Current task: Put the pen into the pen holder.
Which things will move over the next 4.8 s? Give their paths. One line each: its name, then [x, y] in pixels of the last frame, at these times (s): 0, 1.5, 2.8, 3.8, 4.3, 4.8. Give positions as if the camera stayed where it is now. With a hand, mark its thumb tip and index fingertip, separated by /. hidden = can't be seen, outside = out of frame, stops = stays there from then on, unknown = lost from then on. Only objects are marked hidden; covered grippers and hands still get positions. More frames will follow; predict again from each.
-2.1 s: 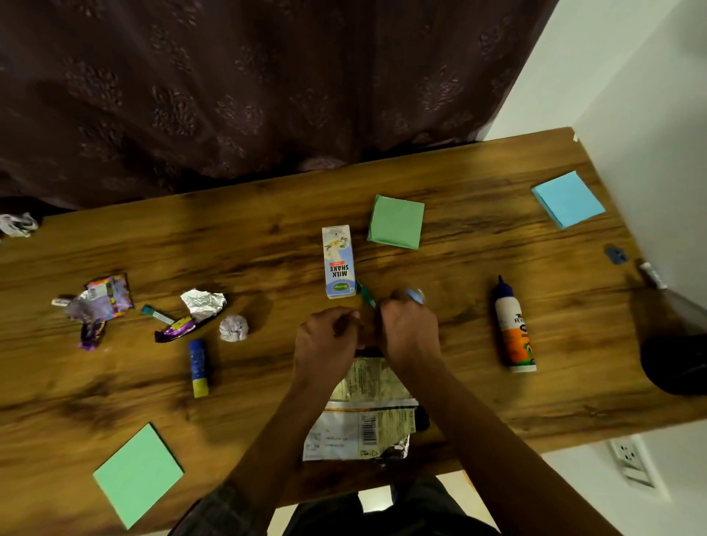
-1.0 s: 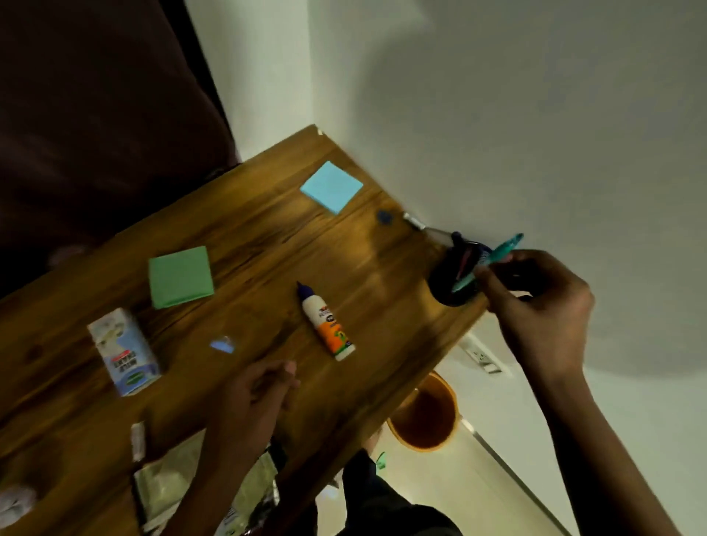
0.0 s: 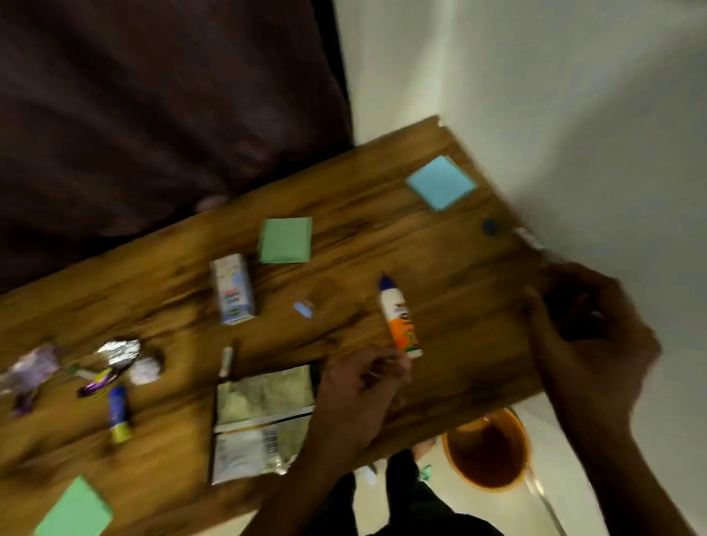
green-capped marker pen: [82, 372] hidden [415, 286] [611, 304] hidden hidden
left hand: [400, 364]/[404, 360] [62, 358]/[44, 365] [402, 281]/[399, 284] [548, 286]/[544, 274] [481, 264]/[476, 259] [469, 272]/[463, 267]
right hand: [534, 296]/[557, 272] [57, 428]/[73, 397] [432, 345]/[438, 336] [649, 305]/[648, 303] [497, 225]/[507, 221] [482, 211]/[483, 208]

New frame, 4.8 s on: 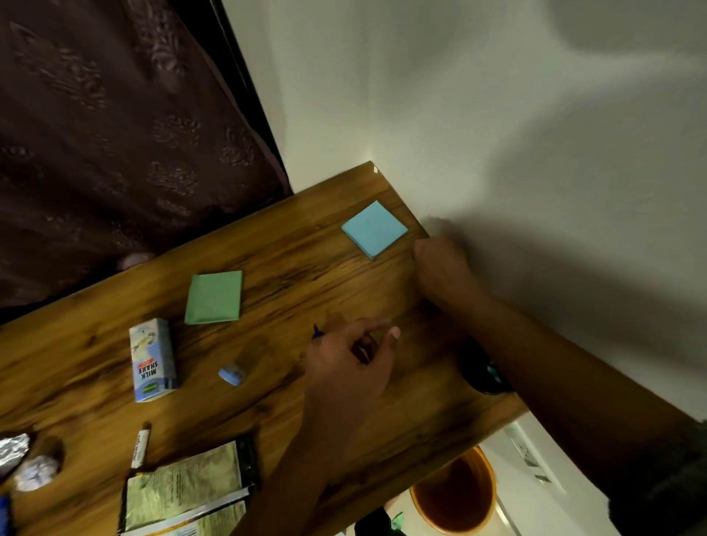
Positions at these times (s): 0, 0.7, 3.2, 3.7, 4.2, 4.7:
left hand: [396, 332]/[392, 326] [413, 323]/[409, 318] unknown
right hand: [418, 257]/[420, 252] [525, 350]/[538, 340] unknown

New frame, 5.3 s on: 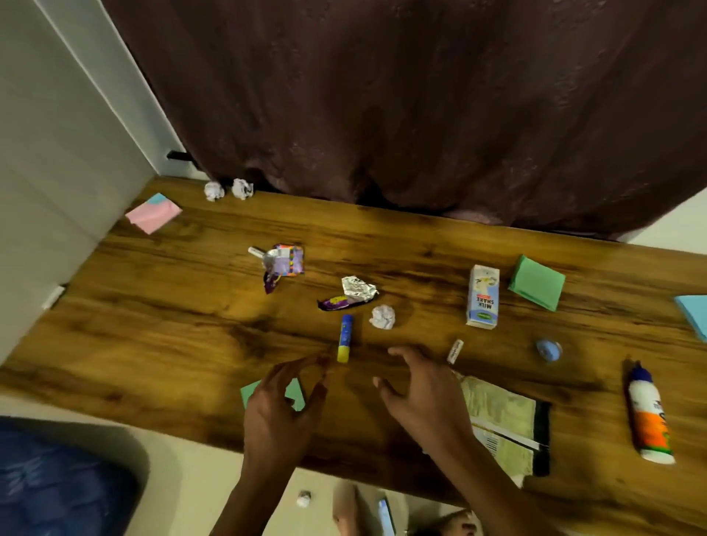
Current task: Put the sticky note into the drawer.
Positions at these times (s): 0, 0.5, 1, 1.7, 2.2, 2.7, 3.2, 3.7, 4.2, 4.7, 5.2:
flat green sticky note pad: [276, 392] [276, 392] [272, 401] [285, 401] [379, 386] [553, 451] [611, 498] [602, 494] [603, 500] stops
uneven green sticky note pad: [537, 283] [537, 283] [537, 283] [537, 283] [537, 283] [537, 283] [537, 283] [537, 283] [537, 283] [541, 282] [552, 304]
left hand: [325, 389]/[312, 364] [282, 405]/[251, 381] [275, 399]/[243, 386] [261, 386]/[261, 383] [349, 382]/[348, 369] [526, 425]/[536, 400] [605, 467]/[601, 446] [609, 457]/[601, 443] [575, 305]/[574, 297] [540, 281]/[529, 269] [542, 294]/[537, 282]
right hand: [372, 374]/[388, 343] [312, 367]/[319, 336] [299, 410]/[303, 386] [305, 393]/[309, 389] [409, 389]/[408, 384] [606, 473]/[604, 465] [669, 515]/[682, 515] [664, 510]/[668, 507] [690, 384]/[687, 379] [577, 290]/[582, 299] [583, 312]/[594, 319]

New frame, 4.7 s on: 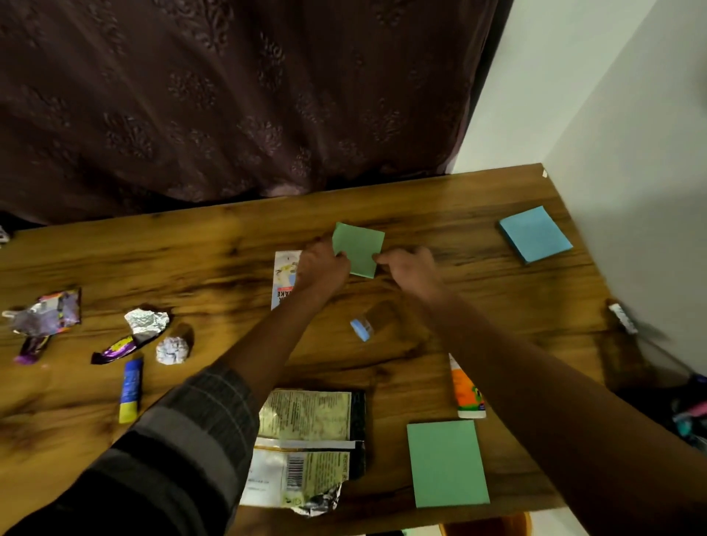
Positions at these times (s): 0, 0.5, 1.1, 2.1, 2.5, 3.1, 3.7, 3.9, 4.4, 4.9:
uneven green sticky note pad: [358, 249] [370, 271] [437, 414] [447, 466] [448, 466] [450, 460] stops
blue sticky note pad: [535, 233] [535, 233] [535, 233] [535, 233] [535, 233] [535, 233] [535, 233] [531, 235] [518, 243] [430, 288]
left hand: [342, 252]/[337, 238] [342, 269]/[338, 254] [411, 393]/[403, 361] [424, 474]/[416, 466] [422, 469]/[412, 461] [417, 416]/[407, 417] [528, 236]/[515, 219] [520, 240]/[516, 208] [503, 221]/[487, 205] [402, 296]/[392, 283]
right hand: [374, 253]/[392, 258] [388, 277]/[402, 280] [480, 410]/[468, 380] [485, 465]/[488, 456] [485, 466]/[487, 456] [544, 409]/[541, 411] [573, 252]/[560, 259] [578, 238]/[556, 239] [556, 238]/[554, 246] [471, 310]/[480, 301]

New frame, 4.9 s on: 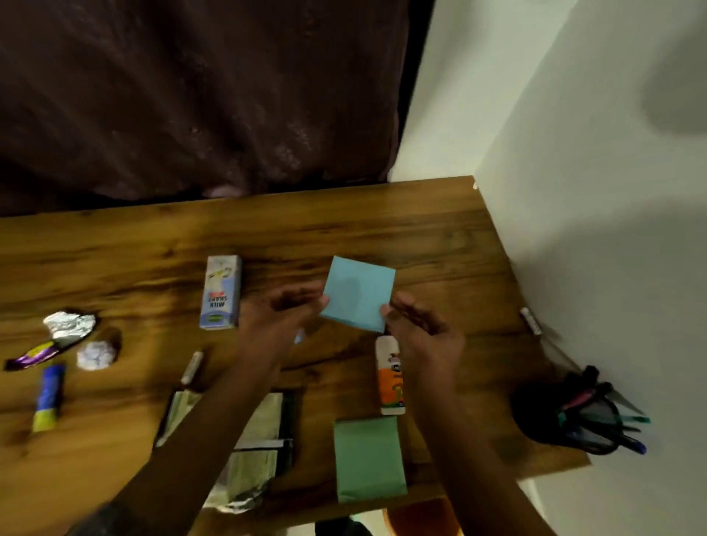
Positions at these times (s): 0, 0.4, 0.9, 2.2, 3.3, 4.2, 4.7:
blue sticky note pad: [358, 293] [219, 413] [82, 506] [55, 495] stops
left hand: [325, 302]/[317, 289] [160, 458]/[154, 438] outside outside outside outside outside
right hand: [388, 314]/[398, 307] [241, 438]/[249, 419] [104, 528]/[97, 516] outside outside outside outside

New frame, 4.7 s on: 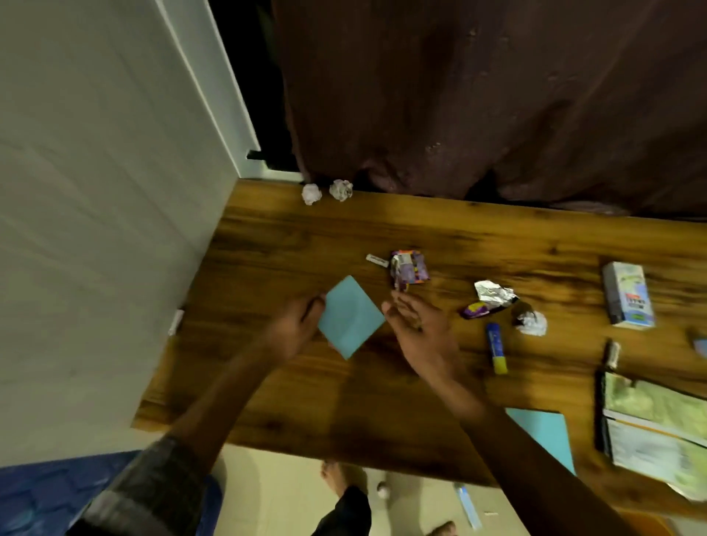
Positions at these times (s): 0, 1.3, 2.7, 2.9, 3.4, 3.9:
pink and blue sticky note pad: [350, 316] [550, 454] [540, 444] [546, 446] stops
left hand: [323, 299]/[331, 298] [522, 435]/[501, 417] [515, 423]/[504, 420] [524, 426]/[508, 424] [527, 479]/[509, 464] outside
right hand: [384, 304]/[388, 290] [592, 459]/[589, 447] [574, 449]/[572, 438] [586, 451]/[581, 454] outside outside

